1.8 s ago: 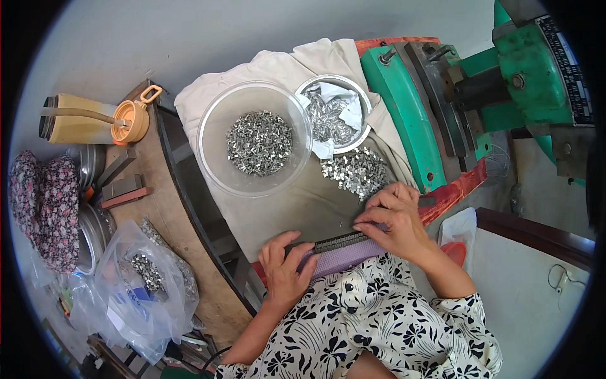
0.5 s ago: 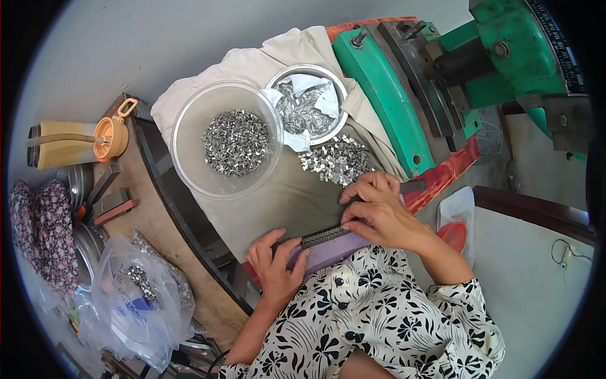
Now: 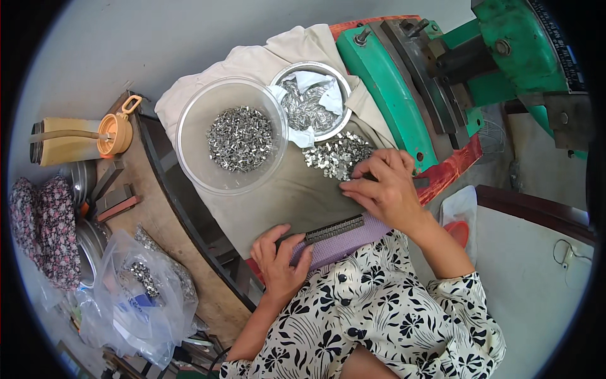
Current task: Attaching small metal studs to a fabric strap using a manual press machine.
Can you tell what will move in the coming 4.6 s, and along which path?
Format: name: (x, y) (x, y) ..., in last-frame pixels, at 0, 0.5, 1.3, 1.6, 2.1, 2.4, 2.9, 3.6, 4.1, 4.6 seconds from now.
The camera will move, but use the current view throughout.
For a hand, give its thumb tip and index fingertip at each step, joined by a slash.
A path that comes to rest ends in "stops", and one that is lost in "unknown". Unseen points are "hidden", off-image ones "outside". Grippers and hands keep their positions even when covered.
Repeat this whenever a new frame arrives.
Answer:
right hand: (349, 198)/(346, 190) (349, 187)/(347, 180) (357, 222)/(357, 216) (357, 218)/(353, 210) (306, 123)/(300, 117) (299, 121)/(302, 116) (310, 111)/(314, 105) (361, 213)/(359, 209) (353, 221)/(353, 212) (359, 218)/(357, 211)

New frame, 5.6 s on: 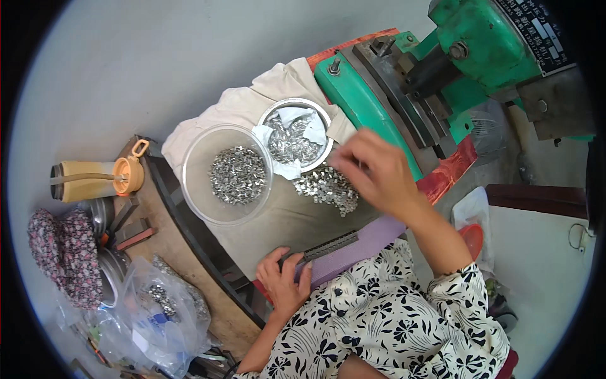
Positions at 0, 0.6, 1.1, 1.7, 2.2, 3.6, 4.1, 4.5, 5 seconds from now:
slotted dark metal jig bar: (320, 250) (323, 246) (326, 243) (324, 242) (328, 240) (442, 138) (445, 153) (421, 125) (424, 124)
flat plain metal cover strip: hidden (404, 201) (395, 227) (336, 246) (337, 245) (467, 141) (468, 155) (444, 123) (449, 120)
left hand: (307, 267)/(298, 255) (308, 262)/(300, 250) (299, 257)/(294, 255) (309, 253)/(301, 252) (312, 256)/(304, 255) (420, 123)/(429, 117) (431, 155)/(435, 143) (413, 160)/(431, 134) (415, 159)/(432, 137)
right hand: (337, 163)/(341, 157) (413, 207)/(416, 188) (406, 234)/(408, 217) (355, 242)/(349, 231) (358, 239)/(358, 221) (457, 164)/(464, 154) (452, 175)/(460, 166) (432, 156)/(441, 141) (433, 114)/(426, 103)

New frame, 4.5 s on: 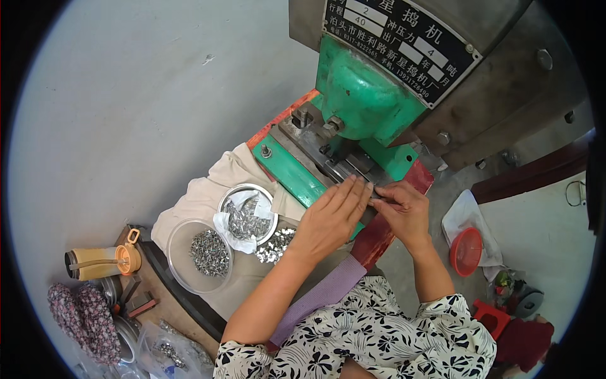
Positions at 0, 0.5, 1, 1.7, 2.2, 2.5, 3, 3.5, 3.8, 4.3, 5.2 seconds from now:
slotted dark metal jig bar: (352, 178) (354, 177) (352, 178) (343, 186) (327, 174) (329, 171) (334, 165) (335, 165) (338, 167) (344, 186) (346, 185)
flat plain metal cover strip: (358, 180) (359, 179) (358, 178) (349, 184) (332, 174) (335, 171) (340, 166) (341, 166) (343, 170) (350, 187) (353, 185)
left hand: (351, 213)/(362, 185) (353, 211)/(364, 187) (354, 212)/(362, 186) (354, 206)/(320, 165) (350, 185)/(318, 146) unknown
right hand: (372, 202)/(377, 186) (368, 159)/(360, 151) (363, 155)/(360, 155) (516, 123)/(517, 110) (578, 107)/(576, 101) unknown

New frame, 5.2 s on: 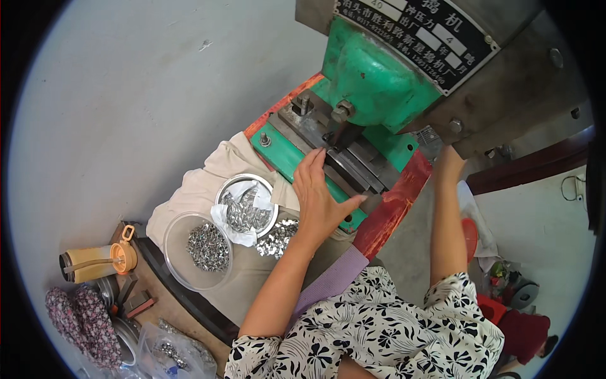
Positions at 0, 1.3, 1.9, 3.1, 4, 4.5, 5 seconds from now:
slotted dark metal jig bar: (347, 173) (367, 232) (184, 252) (304, 295) stops
flat plain metal cover strip: (353, 173) (384, 229) (209, 245) (338, 252) hidden hidden hidden
left hand: (353, 196)/(321, 151) (343, 243)/(335, 210) (189, 264)/(176, 247) (304, 279)/(296, 258) (280, 286)/(280, 265) (273, 287)/(273, 276) (270, 287)/(268, 277)
right hand: (450, 125)/(454, 119) (403, 228)/(402, 214) (219, 249)/(204, 233) (330, 256)/(323, 247) (309, 276)/(291, 261) (309, 278)/(293, 265) (308, 272)/(293, 266)

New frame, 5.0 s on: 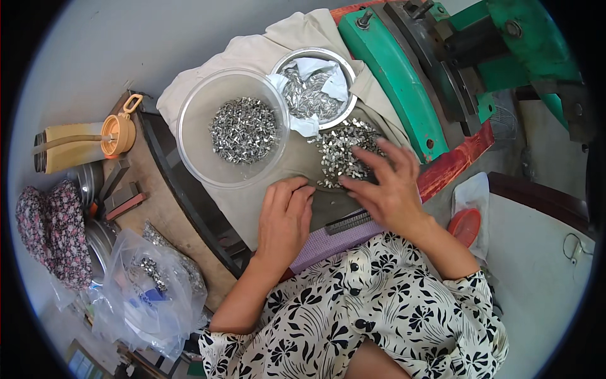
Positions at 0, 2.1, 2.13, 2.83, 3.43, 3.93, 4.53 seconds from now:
left hand: (306, 203)/(310, 188) (311, 200)/(312, 189) (312, 199)/(313, 189) (312, 199)/(311, 193) (329, 239)/(329, 231) (330, 239)/(329, 230) (317, 191)/(317, 181)
right hand: (356, 197)/(344, 183) (335, 202)/(338, 195) (336, 201)/(338, 193) (352, 204)/(350, 199) (331, 191)/(334, 187) (359, 231)/(359, 225) (346, 194)/(350, 188)

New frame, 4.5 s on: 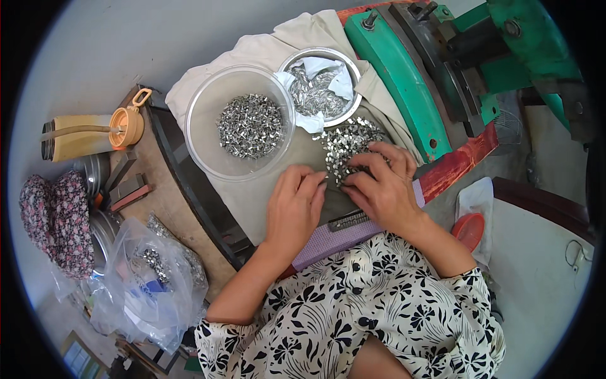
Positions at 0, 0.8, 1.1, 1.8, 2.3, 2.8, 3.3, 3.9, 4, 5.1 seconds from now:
left hand: (321, 187)/(321, 177) (312, 204)/(306, 195) (316, 197)/(311, 190) (330, 237)/(331, 229) (331, 233)/(330, 226) (342, 235)/(340, 219) (340, 233)/(339, 222) (348, 230)/(347, 221) (350, 229)/(350, 220) (325, 198)/(324, 193)
right hand: (349, 191)/(353, 185) (344, 192)/(346, 187) (367, 211)/(372, 207) (341, 191)/(344, 186) (337, 182)/(338, 177) (371, 224)/(367, 220) (339, 181)/(339, 177) (370, 207)/(370, 201) (365, 200)/(366, 193) (370, 210)/(375, 206)

